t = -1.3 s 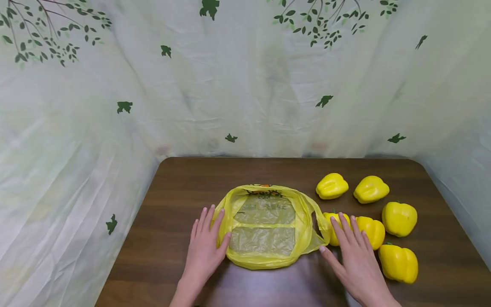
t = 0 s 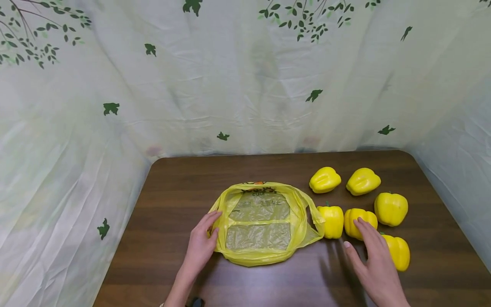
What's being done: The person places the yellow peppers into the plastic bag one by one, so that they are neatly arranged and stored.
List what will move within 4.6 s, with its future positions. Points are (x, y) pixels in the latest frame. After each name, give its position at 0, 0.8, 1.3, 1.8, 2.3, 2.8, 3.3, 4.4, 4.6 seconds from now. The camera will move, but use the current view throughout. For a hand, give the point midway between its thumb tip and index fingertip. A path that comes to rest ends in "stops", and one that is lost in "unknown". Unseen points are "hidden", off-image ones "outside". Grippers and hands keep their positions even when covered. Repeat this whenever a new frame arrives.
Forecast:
yellow bell pepper: (393, 253) (393, 253) (390, 252) (389, 252) (391, 252) (393, 252) (398, 250) (388, 235) (382, 233)
right hand: (342, 230) (371, 240) (383, 240) (385, 242) (387, 245) (391, 245) (399, 246) (392, 233) (385, 232)

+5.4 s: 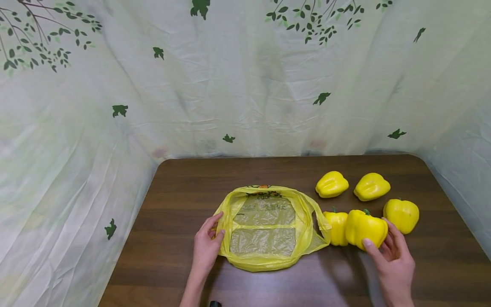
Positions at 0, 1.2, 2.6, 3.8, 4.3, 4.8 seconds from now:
yellow bell pepper: (366, 230) (329, 220) (304, 214) (291, 213) (286, 214) (279, 211)
right hand: (368, 227) (327, 219) (300, 210) (286, 209) (279, 210) (271, 208)

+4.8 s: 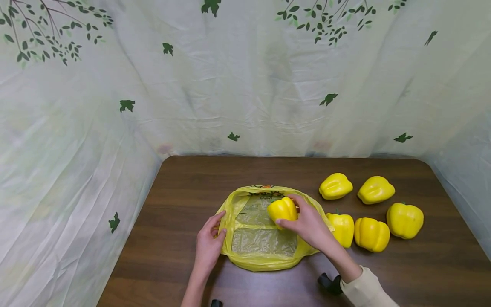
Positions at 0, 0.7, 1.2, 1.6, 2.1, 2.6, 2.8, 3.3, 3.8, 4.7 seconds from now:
yellow bell pepper: (282, 211) (272, 208) (265, 207) (259, 205) (254, 204) (249, 203) stops
right hand: (275, 207) (265, 206) (257, 204) (251, 204) (245, 203) (241, 201) (240, 201) (240, 199) (241, 195) (242, 199)

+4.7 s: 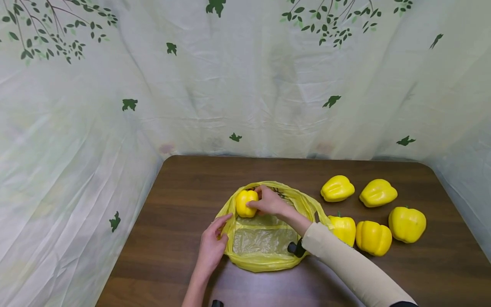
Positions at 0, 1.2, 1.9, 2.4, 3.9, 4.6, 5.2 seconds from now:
right hand: (244, 199) (251, 201) (261, 210) (273, 216) (321, 230) (338, 224) (339, 221)

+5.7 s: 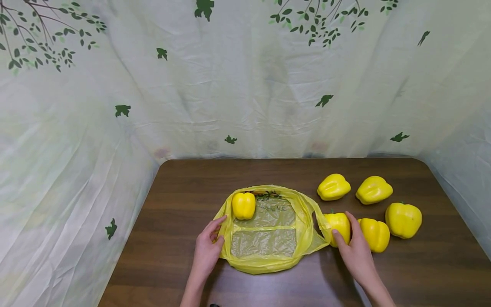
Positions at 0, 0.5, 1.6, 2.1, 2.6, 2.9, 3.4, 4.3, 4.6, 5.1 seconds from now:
yellow bell pepper: (337, 229) (336, 230) (336, 224) (339, 218) (334, 214) (327, 212) (318, 208) (293, 206) (286, 207) (277, 213)
right hand: (333, 220) (332, 220) (333, 216) (337, 212) (332, 209) (324, 207) (315, 203) (291, 200) (282, 202) (273, 205)

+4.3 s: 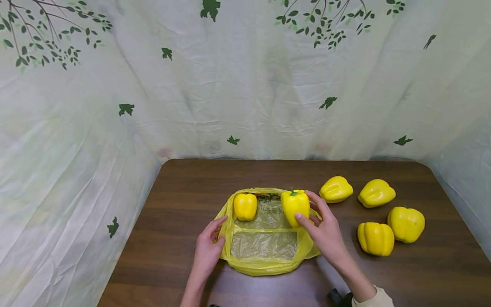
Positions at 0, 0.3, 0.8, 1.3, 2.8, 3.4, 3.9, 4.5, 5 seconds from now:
yellow bell pepper: (295, 208) (287, 210) (278, 215) (274, 214) (268, 209) stops
right hand: (293, 203) (284, 204) (274, 207) (269, 205) (265, 201) (264, 200) (266, 201) (269, 203) (273, 205)

